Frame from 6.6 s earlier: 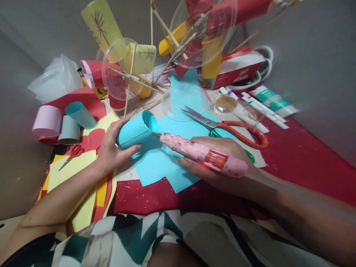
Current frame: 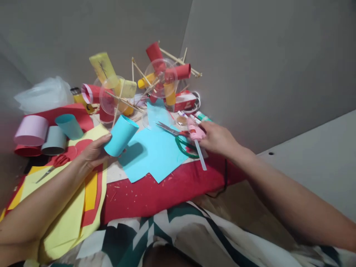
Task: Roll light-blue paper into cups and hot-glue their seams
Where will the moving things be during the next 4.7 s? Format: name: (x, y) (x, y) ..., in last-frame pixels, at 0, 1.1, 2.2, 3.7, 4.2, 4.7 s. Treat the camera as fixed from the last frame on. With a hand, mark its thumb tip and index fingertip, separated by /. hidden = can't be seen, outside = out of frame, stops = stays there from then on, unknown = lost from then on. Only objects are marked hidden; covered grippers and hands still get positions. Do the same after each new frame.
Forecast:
light-blue paper tube: (121, 136) (113, 136) (122, 144) (119, 147) stops
left hand: (115, 136)/(123, 136) (124, 132)/(123, 122) (115, 154)/(119, 154) (115, 153)/(119, 154) (115, 155)/(117, 156) (117, 154)/(118, 157)
right hand: (190, 139)/(198, 136) (126, 139)/(97, 121) (124, 145)/(128, 141) (123, 149)/(121, 143) (129, 130)/(125, 122) (139, 146)/(140, 146)

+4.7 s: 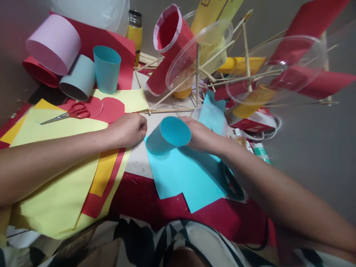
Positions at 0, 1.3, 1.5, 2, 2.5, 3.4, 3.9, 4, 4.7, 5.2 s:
light-blue paper tube: (169, 136) (183, 154) (180, 153) (177, 156) (176, 156) (177, 152) (174, 151) (173, 151) (173, 151) (183, 150)
light-blue paper sheet: (186, 174) (188, 183) (185, 185) (185, 187) (184, 188) (182, 178) (184, 181) (184, 181) (187, 183) (189, 181)
left hand: (143, 132)/(143, 136) (155, 143)/(155, 151) (155, 143)/(155, 152) (152, 146)/(154, 153) (152, 146)/(154, 153) (154, 142)/(156, 149) (155, 143)/(155, 151) (155, 143)/(155, 151) (155, 144)/(155, 150) (154, 141)/(158, 147)
right hand: (172, 137)/(173, 137) (209, 152)/(191, 133) (188, 162)/(167, 147) (189, 147)/(168, 155) (181, 146)/(163, 147) (183, 179)/(182, 166) (180, 166)/(188, 174) (178, 165)/(189, 176) (179, 168)/(190, 175) (193, 128)/(185, 126)

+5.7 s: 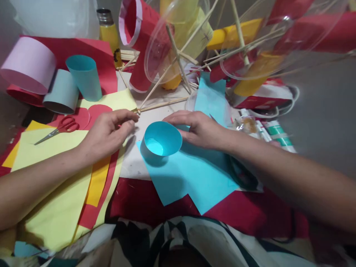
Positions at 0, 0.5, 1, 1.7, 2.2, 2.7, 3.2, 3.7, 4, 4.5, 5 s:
light-blue paper tube: (162, 142) (162, 142) (167, 133) (160, 141) (158, 140) (158, 140) (158, 140) (179, 150) (178, 152) (184, 161) (179, 153)
light-blue paper sheet: (192, 172) (192, 172) (192, 172) (192, 172) (192, 172) (192, 172) (192, 172) (194, 178) (195, 180) (193, 186) (192, 181)
left hand: (137, 124)/(142, 123) (166, 152)/(183, 89) (176, 184)/(197, 144) (182, 172)/(193, 136) (185, 167)/(203, 115) (140, 145)/(140, 143) (138, 143)/(138, 142) (151, 147)/(152, 151) (149, 139)/(156, 145) (156, 145)/(156, 158) (150, 140)/(155, 142)
right hand: (167, 133)/(159, 132) (212, 108)/(186, 108) (207, 127)/(185, 124) (228, 134)/(205, 123) (222, 139)/(202, 126) (170, 135)/(161, 133) (164, 137)/(163, 139) (165, 133)/(171, 133) (166, 133)/(169, 135) (169, 133)/(170, 135) (171, 130)/(167, 131)

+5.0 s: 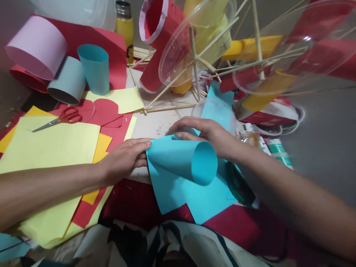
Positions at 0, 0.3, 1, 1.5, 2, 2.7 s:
light-blue paper tube: (184, 159) (180, 155) (173, 159) (171, 159) (169, 159) (171, 154)
light-blue paper sheet: (190, 189) (192, 186) (189, 184) (187, 184) (188, 183) (194, 170)
left hand: (155, 142)/(158, 145) (151, 135)/(160, 141) (151, 131)/(157, 143) (152, 130)/(158, 143) (150, 130)/(156, 136) (166, 176)/(162, 107)
right hand: (177, 134)/(172, 135) (215, 146)/(199, 124) (177, 148)/(160, 152) (176, 149)/(155, 151) (178, 153)/(156, 128) (259, 180)/(250, 166)

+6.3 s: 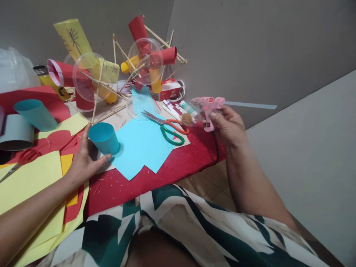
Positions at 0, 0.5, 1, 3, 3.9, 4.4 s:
pink hot glue gun: (209, 108) (211, 104) hidden (203, 115) stops
large scissors with orange and green handles: (166, 126) (166, 126) (166, 126) (166, 126) (167, 130) (183, 118)
left hand: (111, 157)/(91, 124) (112, 155)/(93, 124) (111, 154)/(93, 124) (112, 155)/(99, 126) (94, 147)/(81, 112) (118, 154)/(122, 126)
right hand: (207, 113)/(210, 109) (210, 104)/(206, 103) unknown

